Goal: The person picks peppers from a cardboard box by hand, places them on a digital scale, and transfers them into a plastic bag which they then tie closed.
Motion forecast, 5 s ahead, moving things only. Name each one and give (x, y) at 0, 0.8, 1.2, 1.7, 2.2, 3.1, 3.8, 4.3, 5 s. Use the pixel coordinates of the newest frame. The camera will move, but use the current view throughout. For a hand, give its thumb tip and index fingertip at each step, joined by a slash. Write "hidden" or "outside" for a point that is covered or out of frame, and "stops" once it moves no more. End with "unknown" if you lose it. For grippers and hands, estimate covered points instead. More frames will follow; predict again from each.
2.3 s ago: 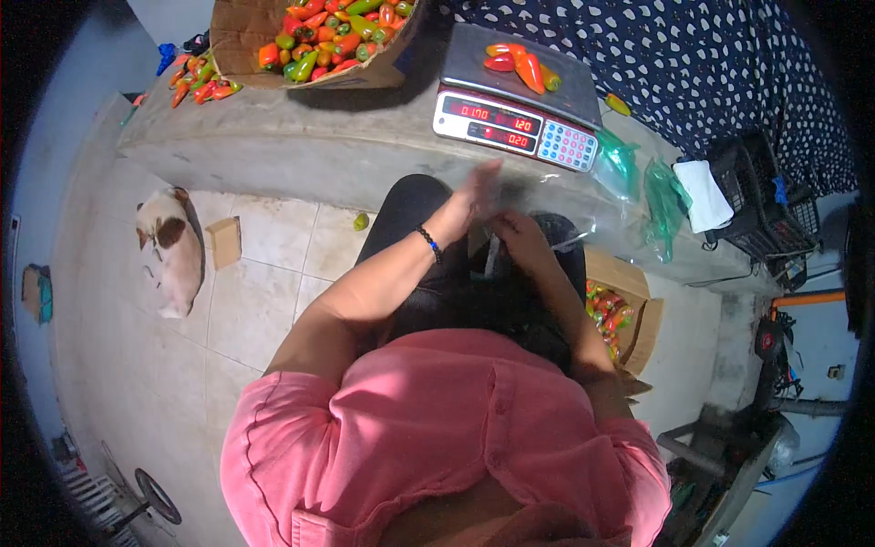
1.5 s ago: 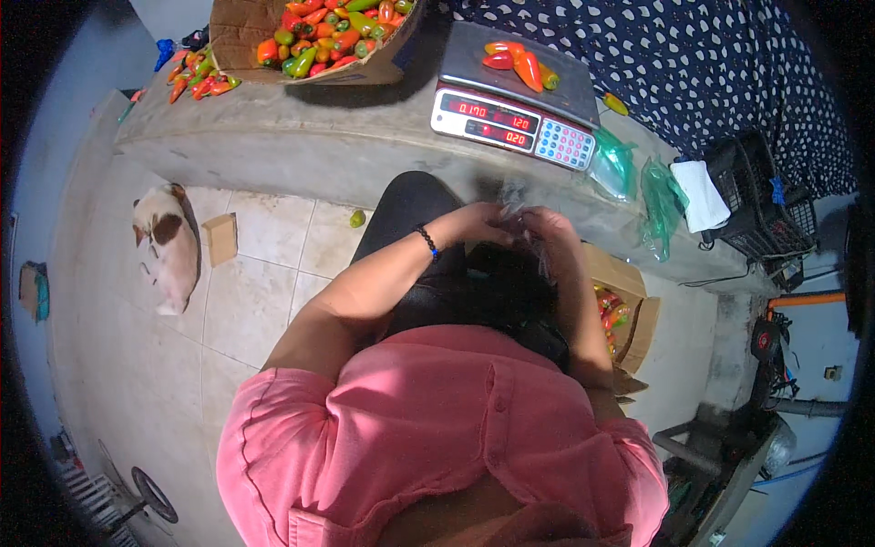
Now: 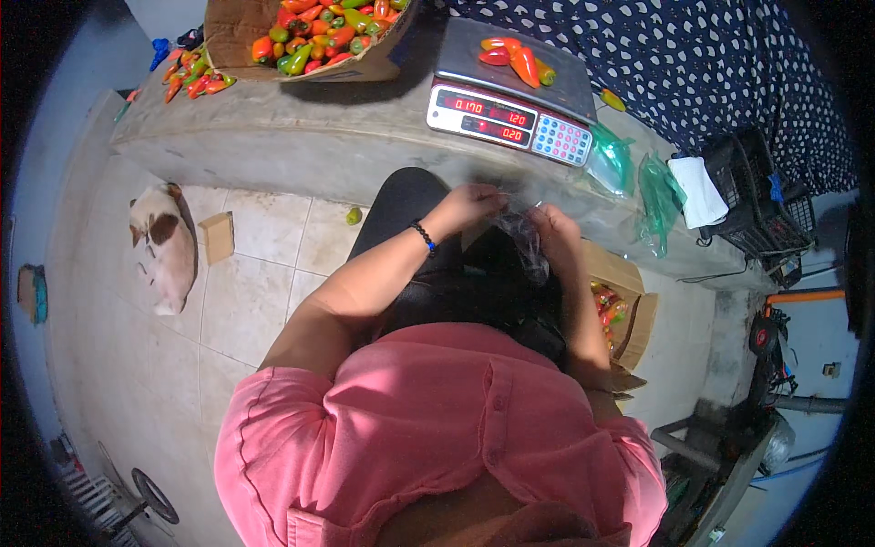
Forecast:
clear plastic bag: (522, 235) (535, 229) (531, 225) (527, 221) (532, 222) (537, 242) (524, 231) (539, 208) (512, 230)
left hand: (503, 202)/(504, 203) (503, 203)/(500, 205) (504, 201)/(505, 202) (495, 185)/(482, 179) (510, 221)/(515, 181) (512, 223)/(518, 211) (500, 186)/(510, 195) (483, 183)/(503, 191) (486, 183)/(480, 182)
right hand: (533, 216)/(532, 221) (561, 200)/(544, 218) (547, 215)/(542, 216) (524, 222)/(539, 226) (515, 224)/(511, 216) (518, 222)/(512, 217) (520, 211)/(521, 214) (476, 199)/(485, 202) (522, 212)/(533, 214)

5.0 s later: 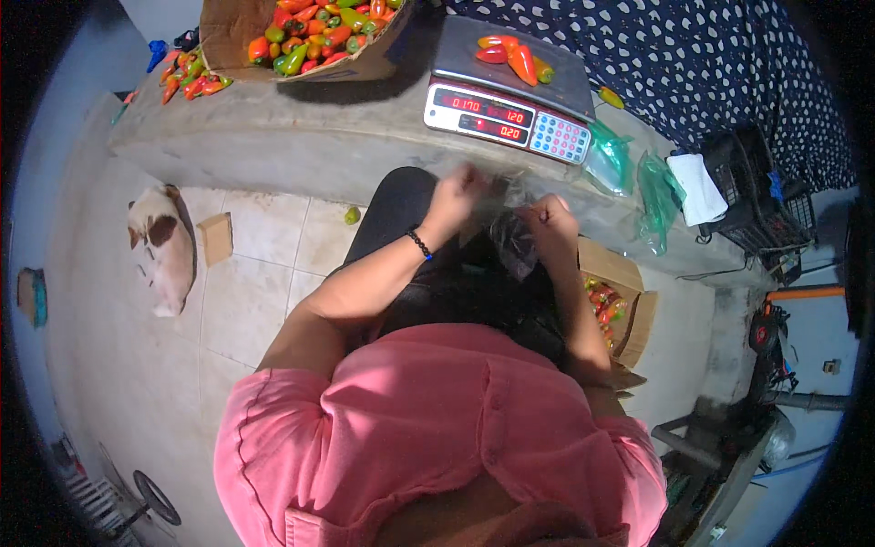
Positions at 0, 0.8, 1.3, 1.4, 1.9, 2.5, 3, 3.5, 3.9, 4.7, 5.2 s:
clear plastic bag: (511, 230) (512, 220) (518, 207) (490, 207) (499, 202) (512, 208) (504, 213) (481, 212) (499, 203) (493, 199) (502, 204)
left hand: (485, 182)/(478, 182) (505, 202)/(512, 213) (471, 167)/(488, 174) (459, 170)/(474, 172) (489, 188)/(498, 188) (505, 215)/(502, 194) (496, 194)/(503, 183) (467, 185)/(474, 177) (480, 200)/(492, 188) (473, 193)/(482, 174) (480, 200)/(480, 173)
right hand: (521, 212)/(532, 213) (514, 221)/(519, 223) (551, 195)/(536, 186) (520, 209)/(509, 207) (526, 205)/(515, 210) (519, 199)/(520, 200) (531, 205)/(531, 190) (493, 221)/(494, 220) (514, 212)/(518, 193) (516, 219)/(512, 214) (510, 79)/(544, 46)

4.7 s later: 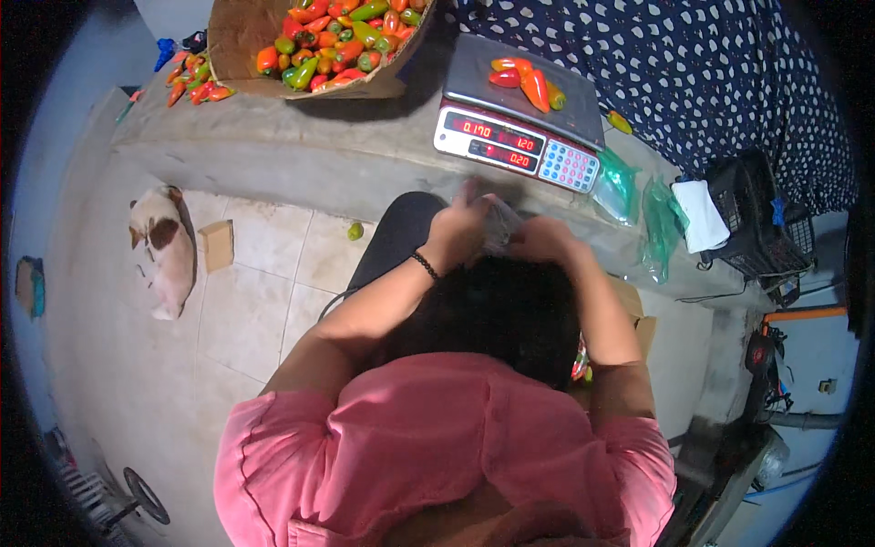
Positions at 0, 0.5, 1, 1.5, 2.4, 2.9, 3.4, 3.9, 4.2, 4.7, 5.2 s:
clear plastic bag: (498, 226) (506, 232) (506, 235) (493, 242) (489, 243) (490, 240) (518, 225) (514, 236) (499, 233) (492, 231) (513, 182)
handful of orange and green peppers: (541, 92) (533, 85) (551, 96) (503, 199) (511, 201) (491, 227) hidden hidden hidden hidden hidden
handful of red and orange peppers: (507, 72) (507, 72) (507, 72) (507, 72) (507, 72) (507, 72) (507, 72) (501, 80) (506, 178) (491, 222) hidden
left hand: (478, 220)/(488, 201) (485, 227)/(486, 199) (485, 229)/(495, 208) (488, 221)/(497, 196) (476, 224)/(495, 200) (490, 227)/(492, 199) (497, 235)/(514, 204) (487, 245)/(503, 216) (502, 233)/(512, 204) (477, 225)/(486, 192) (495, 146)/(529, 117)
right hand: (520, 246)/(516, 240) (519, 101)/(554, 68) (541, 114)/(555, 89) (521, 232)/(490, 188) (501, 214)/(499, 194) (495, 227)/(494, 206) (503, 103)/(518, 60) (505, 91)/(498, 72) (510, 173)/(503, 152) (488, 217)/(493, 208) (549, 201)/(542, 193)

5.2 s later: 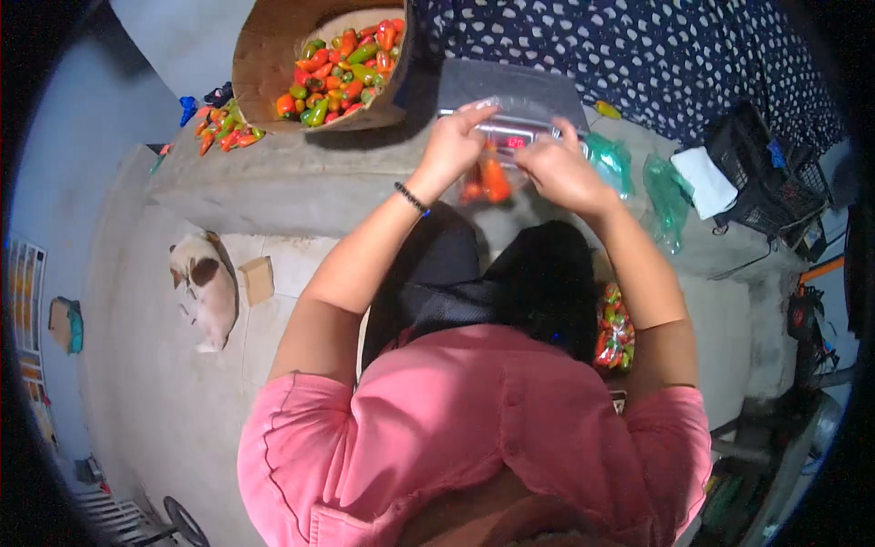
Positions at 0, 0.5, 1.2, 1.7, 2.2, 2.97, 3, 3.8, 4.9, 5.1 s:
clear plastic bag: (492, 164) (538, 226) (517, 160) (499, 167) (535, 176) (510, 208) (514, 215) (532, 231) (492, 234) (510, 218)
left hand: (473, 140)/(496, 111) (523, 184)/(537, 137) (479, 111)/(491, 107) (477, 92)/(482, 91) (500, 104)/(497, 96) (503, 288)/(511, 208) (512, 288)/(515, 213) (511, 295)/(540, 252) (515, 270)/(515, 244) (506, 281)/(496, 259)
right hand: (524, 173)/(517, 168) (512, 166)/(515, 162) (591, 124)/(576, 109) (581, 128)/(574, 118) (631, 118)/(614, 119) (527, 146)/(534, 154) (520, 160)/(526, 166) (550, 173)/(556, 170) (496, 239)/(491, 204) (502, 224)/(496, 198)

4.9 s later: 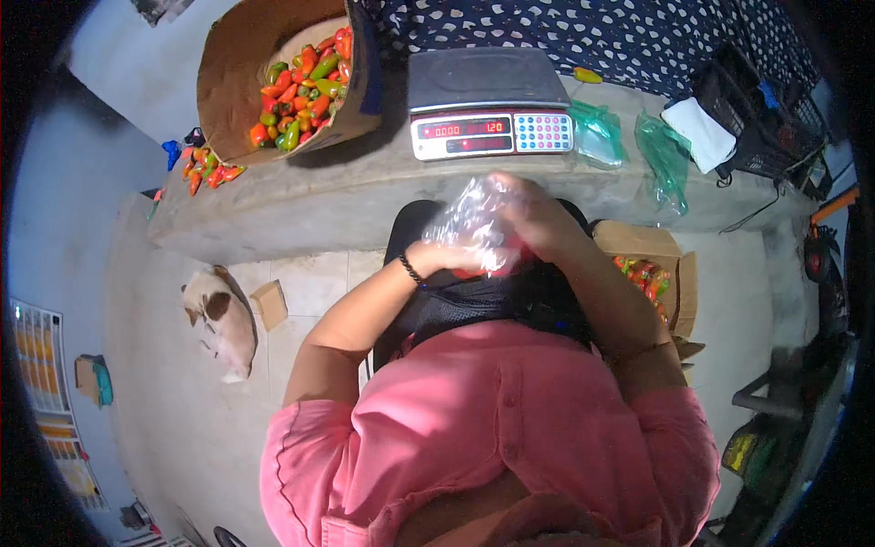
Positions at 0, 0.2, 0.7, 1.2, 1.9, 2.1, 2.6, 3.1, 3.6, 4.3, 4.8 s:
clear plastic bag: (479, 230) (492, 211) (513, 244) (484, 207) (482, 183) (478, 183) (478, 195) (483, 186) (483, 199) (466, 193) (472, 206)
left hand: (510, 263)/(507, 235) (500, 277)/(489, 254) (505, 309)/(538, 259) (487, 188)/(502, 191) (471, 167)/(475, 175) (469, 168)/(468, 182) (475, 168)/(470, 160) (468, 178)/(470, 167) (470, 169)/(475, 154) (440, 160)/(467, 156) (459, 162)/(486, 158)
right hand: (481, 235)/(472, 199) (481, 221)/(472, 194) (526, 134)/(514, 172) (586, 180)/(601, 62) (548, 176)/(509, 174) (538, 186)/(490, 203) (530, 189)/(486, 205) (527, 199)/(483, 212) (521, 190)/(492, 193) (509, 224)/(520, 182) (501, 237)/(510, 193)

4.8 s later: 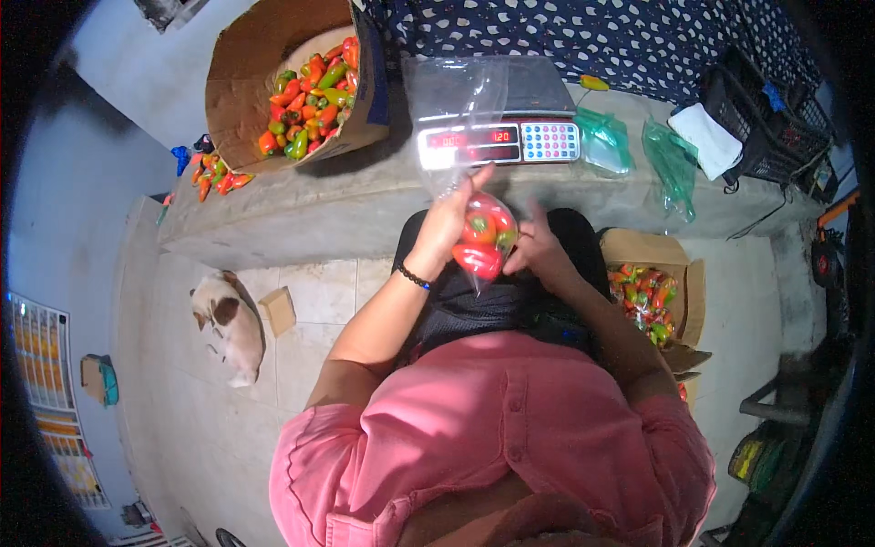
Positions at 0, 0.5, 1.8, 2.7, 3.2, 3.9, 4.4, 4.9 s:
clear plastic bag: (477, 216) (494, 212) (440, 264) (454, 282) (440, 288) (435, 288) stops
left hand: (464, 173)/(490, 169) (495, 195)/(509, 179) (467, 252)/(454, 272) (485, 261)/(496, 260) (486, 260)/(483, 267) (478, 259)/(469, 274) stops
right hand: (506, 247)/(515, 203) (529, 217)/(497, 243) (656, 135)/(650, 129) (516, 230)/(484, 225) (507, 264)/(498, 243) (526, 255)/(529, 242) (530, 249)/(542, 231) (546, 292)/(558, 291)

